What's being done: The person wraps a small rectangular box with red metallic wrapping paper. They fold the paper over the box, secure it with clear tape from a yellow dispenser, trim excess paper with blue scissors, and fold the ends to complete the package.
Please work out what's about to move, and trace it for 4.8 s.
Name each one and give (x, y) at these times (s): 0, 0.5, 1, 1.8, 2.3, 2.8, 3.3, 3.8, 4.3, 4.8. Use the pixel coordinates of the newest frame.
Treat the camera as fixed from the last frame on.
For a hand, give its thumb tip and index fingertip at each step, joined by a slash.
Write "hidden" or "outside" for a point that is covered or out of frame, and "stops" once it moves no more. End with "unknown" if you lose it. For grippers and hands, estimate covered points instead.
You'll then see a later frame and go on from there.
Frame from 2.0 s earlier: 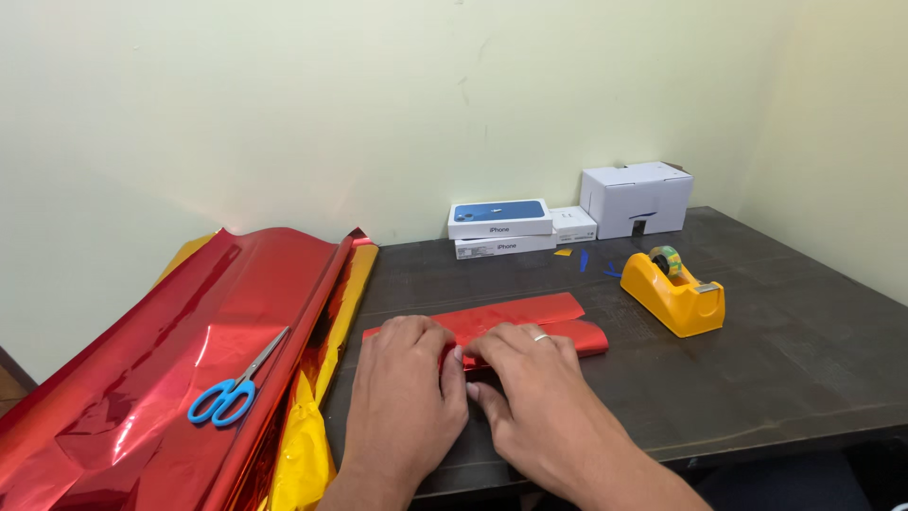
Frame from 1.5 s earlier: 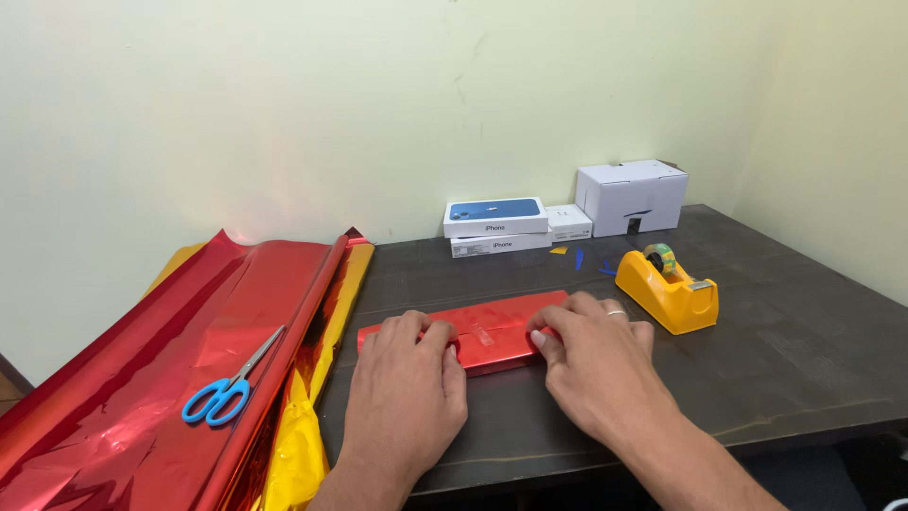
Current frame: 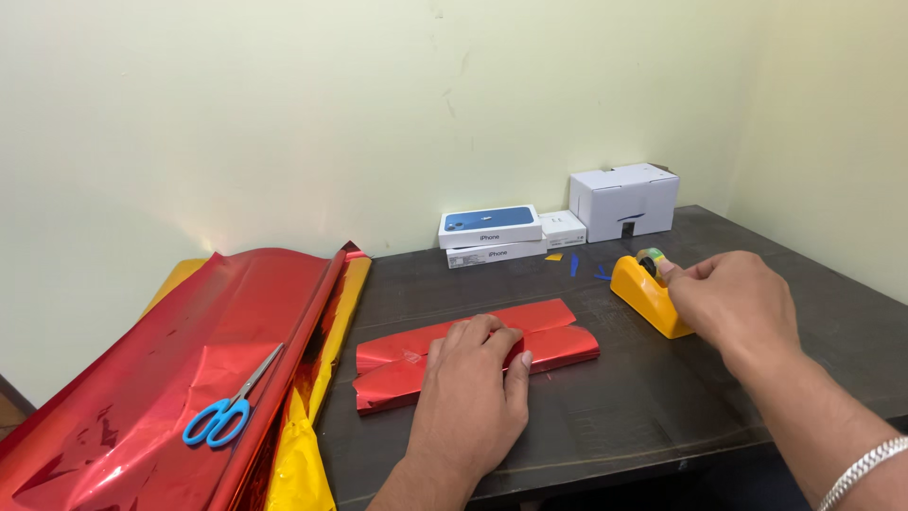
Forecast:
piece of clear tape: hidden hidden hidden hidden hidden (686, 285) (686, 292) (673, 306) (565, 308) (523, 327)
right hand: (666, 269)/(688, 289) (687, 267)/(699, 284) (689, 262)/(680, 276) (698, 262)/(708, 281) (693, 281)/(691, 287) (698, 287)/(699, 296) (696, 295)/(700, 302) (687, 306)/(698, 309) (567, 303)/(614, 286) (531, 320)/(570, 291)

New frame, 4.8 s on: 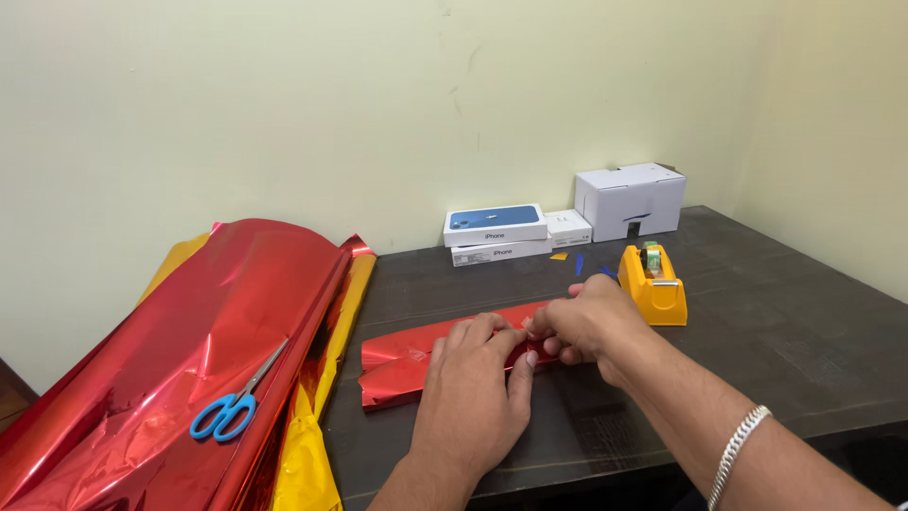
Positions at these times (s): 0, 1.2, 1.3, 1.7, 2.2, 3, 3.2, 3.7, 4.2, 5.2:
box wrapped in red metallic paper: (480, 346) (479, 347) (480, 348) (479, 348) (477, 350) (478, 349) (478, 348) (479, 346) (482, 345) (461, 363)
piece of clear tape: (528, 329) hidden hidden hidden (534, 339) (535, 337) (535, 337) (536, 335) (536, 335) (493, 336)
left hand: (528, 361)/(520, 344) (528, 362)/(517, 341) (529, 362)/(516, 340) (528, 364)/(516, 338) (527, 361)/(514, 338) (527, 360)/(523, 332) (527, 357)/(518, 325) (527, 361)/(514, 326) (461, 332)/(436, 286) (461, 347)/(453, 357)
right hand: (536, 323)/(575, 294) (534, 325)/(542, 334) (535, 323)/(540, 332) (537, 327)/(545, 335) (552, 331)/(557, 320) (559, 345)/(559, 350) (558, 341)/(562, 343) (573, 341)/(581, 327) (580, 338)/(588, 326) (533, 331)/(556, 313)

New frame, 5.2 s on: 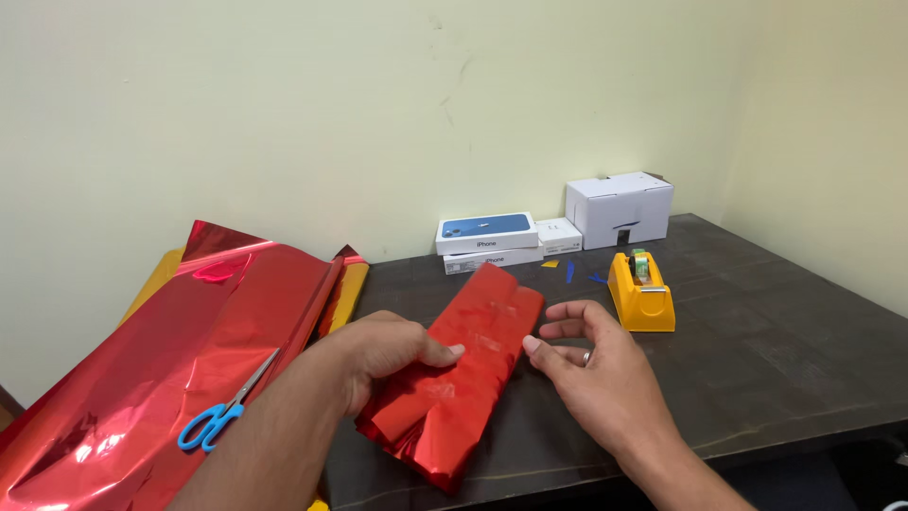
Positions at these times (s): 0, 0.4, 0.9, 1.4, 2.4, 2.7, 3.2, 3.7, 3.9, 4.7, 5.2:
box wrapped in red metallic paper: (457, 369) (433, 329) (379, 320) (372, 330) (237, 310) (97, 383) (41, 437) (63, 435) (71, 420) (166, 279) (306, 293)
blue-handled scissors: (230, 406) (230, 406) (230, 406) (230, 406) (230, 406) (230, 406) (216, 420) (224, 420) (234, 388) (493, 282) (484, 306)
piece of clear tape: (488, 342) (425, 289) (368, 301) (366, 314) hidden hidden hidden hidden hidden hidden hidden
left hand: (456, 353)/(448, 363) (422, 310)/(437, 314) (419, 316)/(405, 307) (428, 326)/(404, 309) (303, 289)/(292, 283) (185, 335)/(162, 335) (146, 379)/(118, 396) (166, 386)/(148, 393) (178, 373)/(161, 382) (290, 302)/(246, 296) (357, 274)/(353, 281)
right hand: (528, 337)/(550, 318) (512, 321)/(523, 334) (482, 338)/(508, 329) (483, 337)/(494, 323) (407, 353)/(411, 337) (268, 403)/(269, 386) (221, 469)/(225, 432) (225, 441)/(249, 430) (231, 404)/(264, 391) (495, 235)/(483, 273) (509, 295)/(505, 305)

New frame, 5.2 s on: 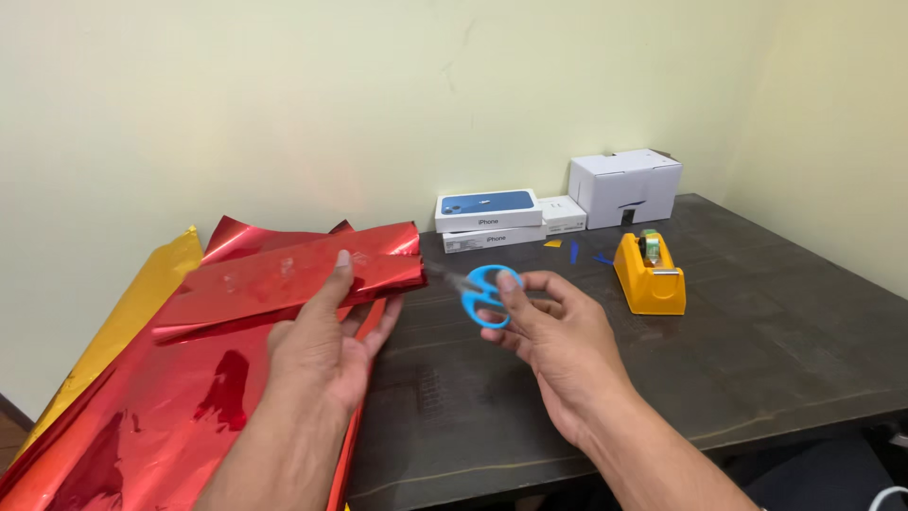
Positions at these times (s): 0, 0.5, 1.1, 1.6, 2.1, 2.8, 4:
box wrapped in red metallic paper: (294, 281) (299, 301) (346, 308) (336, 302) (337, 299) (342, 298) (344, 295)
blue-handled scissors: (478, 291) (525, 287) (518, 311) (482, 339) stops
left hand: (347, 261)/(343, 268) (363, 288)/(349, 282) (393, 284)/(362, 275) (414, 289)/(338, 281) (420, 280)/(361, 276) (420, 281)/(367, 271) (424, 280)/(380, 266)
right hand: (503, 280)/(499, 290) (537, 291)/(519, 315) (499, 344)/(488, 312) (466, 347)/(473, 380) (450, 347)/(481, 391) (455, 350)/(484, 391) (458, 351)/(474, 382)

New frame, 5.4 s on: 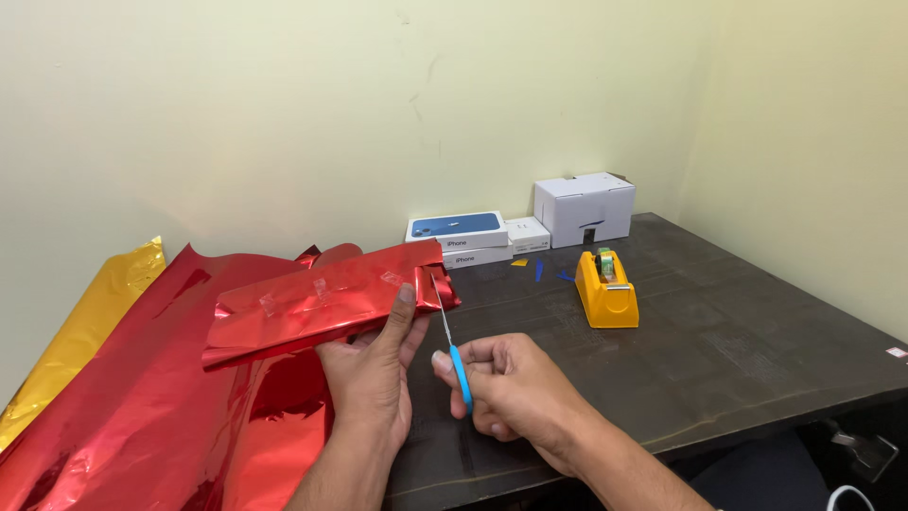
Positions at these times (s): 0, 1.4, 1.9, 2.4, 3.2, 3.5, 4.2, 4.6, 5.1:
box wrapped in red metallic paper: (329, 302) (337, 301) (331, 307) (332, 304) (346, 298) (348, 294) (354, 295) stops
blue-handled scissors: (453, 346) (458, 339) (455, 342) (456, 340) (465, 332) (466, 331) (470, 329) stops
left hand: (411, 293)/(369, 274) (414, 293)/(359, 273) (404, 292)/(353, 276) (405, 292)/(358, 278) (422, 296)/(380, 275) (430, 297)/(374, 279) (440, 301)/(396, 276) (440, 305)/(383, 277) (442, 306)/(380, 277)
right hand: (434, 357)/(448, 389) (441, 348)/(448, 379) (441, 355)/(445, 383) (444, 348)/(443, 378) (450, 338)/(462, 380) (451, 337)/(465, 380) (455, 332)/(453, 362) stops

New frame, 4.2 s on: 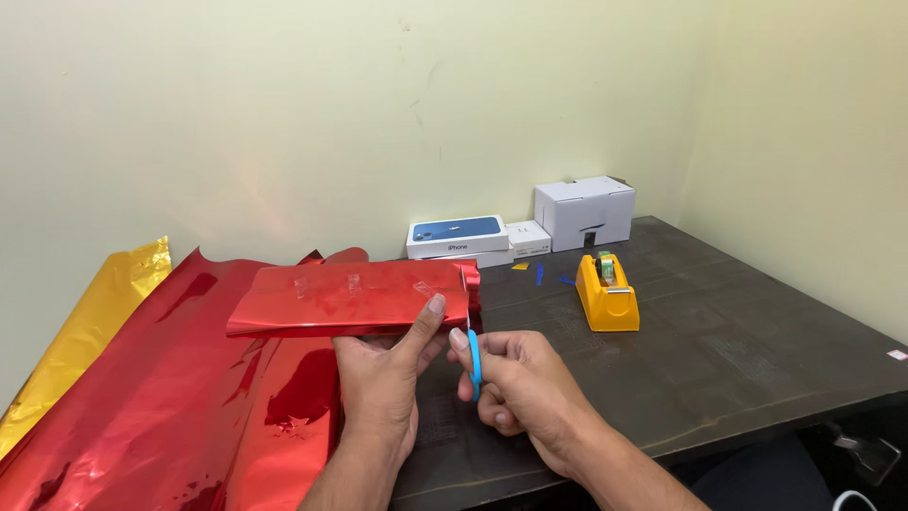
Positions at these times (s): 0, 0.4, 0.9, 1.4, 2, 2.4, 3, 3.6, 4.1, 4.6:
box wrapped in red metallic paper: (355, 298) (355, 297) (357, 294) (362, 292) (363, 292) (367, 293) (362, 295) (383, 289) (407, 275) (444, 335)
blue-handled scissors: (471, 332) (473, 330) (473, 329) (478, 325) (480, 326) (483, 325) (511, 312) (518, 313) (523, 312) (532, 323)
left hand: (440, 304)/(397, 280) (441, 308)/(383, 281) (442, 309)/(381, 280) (449, 310)/(385, 275) (449, 312)/(386, 279) (452, 315)/(395, 285) (433, 306)/(379, 283) (370, 302)/(389, 288) (366, 294)/(396, 292) (375, 339)/(401, 307)
right hand: (455, 336)/(454, 366) (456, 334)/(458, 369) (457, 331)/(457, 368) (464, 323)/(466, 365) (464, 326)/(469, 367) (467, 329)/(469, 364) (492, 314)/(484, 335) (498, 313)/(486, 324) (499, 328)/(496, 315) (503, 321)/(494, 315)

